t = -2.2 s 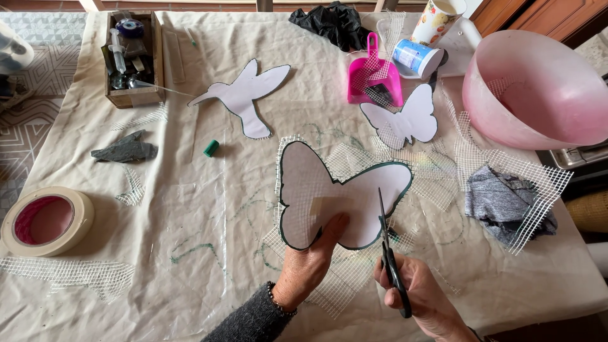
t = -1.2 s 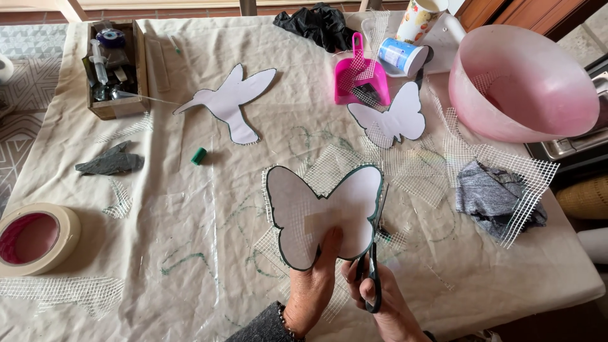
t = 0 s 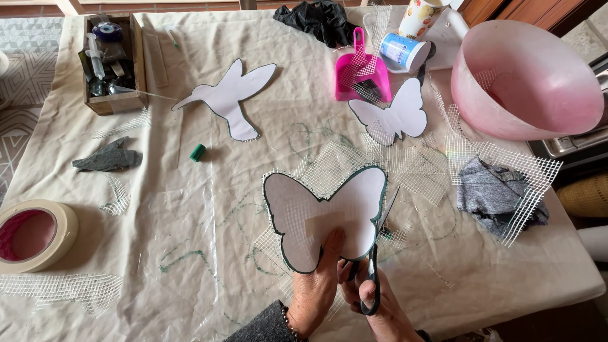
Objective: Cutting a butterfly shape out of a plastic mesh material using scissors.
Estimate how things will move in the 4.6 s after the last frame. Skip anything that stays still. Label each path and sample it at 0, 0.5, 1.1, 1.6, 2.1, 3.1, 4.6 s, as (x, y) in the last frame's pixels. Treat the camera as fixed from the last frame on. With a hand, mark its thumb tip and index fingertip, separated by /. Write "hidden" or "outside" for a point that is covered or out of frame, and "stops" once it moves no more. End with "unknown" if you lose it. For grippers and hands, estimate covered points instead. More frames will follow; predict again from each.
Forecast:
large butterfly paper template with mesh: (323, 221) (322, 221) (323, 220) (335, 227) (336, 229) (342, 231) (334, 229)
black-handled scissors: (373, 252) (373, 250) (376, 247) (389, 245) (391, 244) (400, 240) (410, 242)
left hand: (340, 240)/(343, 234) (339, 236)/(342, 231) (339, 234)/(342, 231) (346, 241)/(348, 239) (348, 244)/(350, 242) (350, 247)/(353, 243) (346, 246)/(347, 240)
right hand: (375, 286)/(342, 279) (369, 288)/(346, 278) (364, 286)/(355, 284) (385, 281)/(362, 274) (383, 282)/(371, 282) (391, 278)/(375, 272) (418, 280)/(389, 269)

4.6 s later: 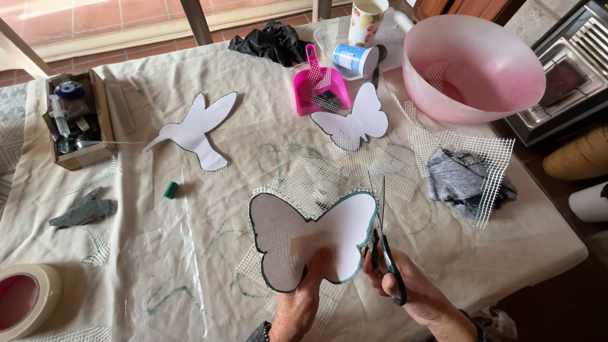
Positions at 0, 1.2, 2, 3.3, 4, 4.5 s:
black-handled scissors: (382, 243) (383, 239) (388, 240) (400, 245) (416, 244) (419, 244)
right hand: (390, 280)/(370, 272) (386, 281)/(386, 277) (399, 279)/(382, 274) (416, 285)/(405, 270) (430, 295)/(427, 264) (433, 294)/(446, 264)

